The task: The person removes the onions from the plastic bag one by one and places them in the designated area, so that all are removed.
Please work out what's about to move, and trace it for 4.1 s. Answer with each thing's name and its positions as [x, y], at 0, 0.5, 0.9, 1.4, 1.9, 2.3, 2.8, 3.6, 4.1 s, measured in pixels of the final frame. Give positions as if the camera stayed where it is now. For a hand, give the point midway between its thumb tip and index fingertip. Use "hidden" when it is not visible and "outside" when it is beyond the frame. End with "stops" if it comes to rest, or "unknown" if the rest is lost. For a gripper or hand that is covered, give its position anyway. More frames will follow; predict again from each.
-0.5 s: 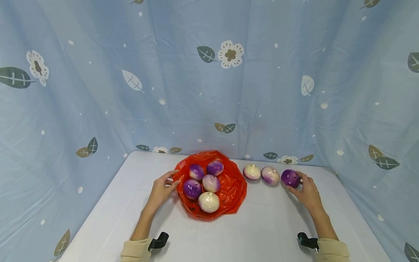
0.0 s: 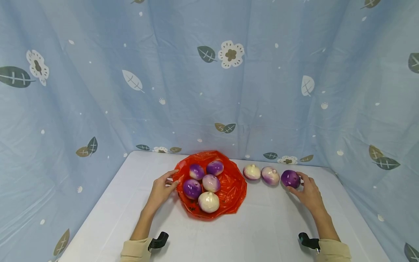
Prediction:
right hand: [294, 183] [295, 183] [295, 182] [290, 180] [281, 181] [270, 183] [256, 188] [234, 196] [220, 200]

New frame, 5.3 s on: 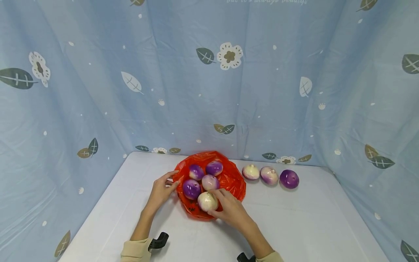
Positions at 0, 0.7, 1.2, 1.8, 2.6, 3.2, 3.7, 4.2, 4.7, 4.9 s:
cream-white onion: [208, 202] [208, 202] [209, 202] [211, 202] [227, 196] [251, 191] [272, 190] [288, 192] [303, 185] [307, 182]
right hand: [207, 205] [208, 204] [208, 206] [211, 205] [228, 200] [253, 195] [275, 194] [292, 196] [306, 189] [311, 185]

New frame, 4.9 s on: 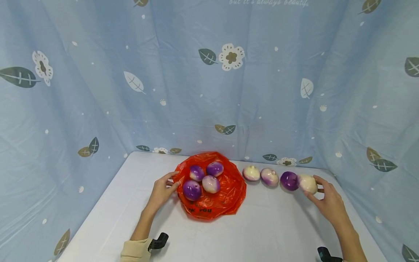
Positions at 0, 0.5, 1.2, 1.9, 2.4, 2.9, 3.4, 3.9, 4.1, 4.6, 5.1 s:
right hand: [312, 187] [315, 184] [314, 188] [313, 189] [314, 189] [314, 187] [301, 181] [281, 179] [270, 180] [241, 184] [220, 188]

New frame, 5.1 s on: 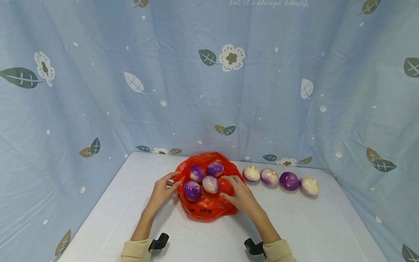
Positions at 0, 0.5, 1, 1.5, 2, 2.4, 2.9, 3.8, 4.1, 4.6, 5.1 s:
pale pink and white onion: [211, 184] [211, 184] [213, 184] [212, 184] [213, 185] [215, 186] [220, 185] [239, 183] [247, 183] [255, 188] [255, 190]
right hand: [220, 188] [210, 186] [211, 188] [211, 188] [212, 188] [215, 188] [220, 189] [241, 187] [249, 188] [257, 192] [258, 193]

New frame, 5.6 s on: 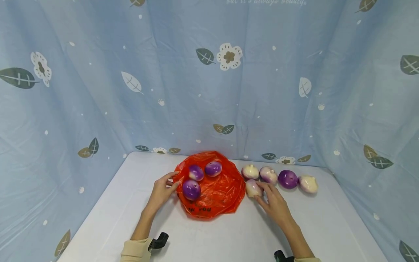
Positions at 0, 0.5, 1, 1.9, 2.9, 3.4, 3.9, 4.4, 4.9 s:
right hand: [256, 193] [255, 194] [256, 190] [235, 184] [200, 192] [191, 193] stops

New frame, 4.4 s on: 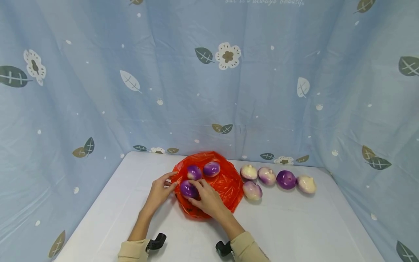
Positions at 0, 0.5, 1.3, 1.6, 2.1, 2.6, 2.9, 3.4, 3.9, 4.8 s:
large purple onion: [189, 190] [189, 190] [195, 193] [200, 194] [210, 192] [226, 186] [235, 183] [249, 181] [262, 181] [271, 187]
right hand: [186, 192] [187, 192] [193, 196] [198, 197] [209, 195] [226, 190] [235, 188] [251, 186] [265, 186] [274, 191]

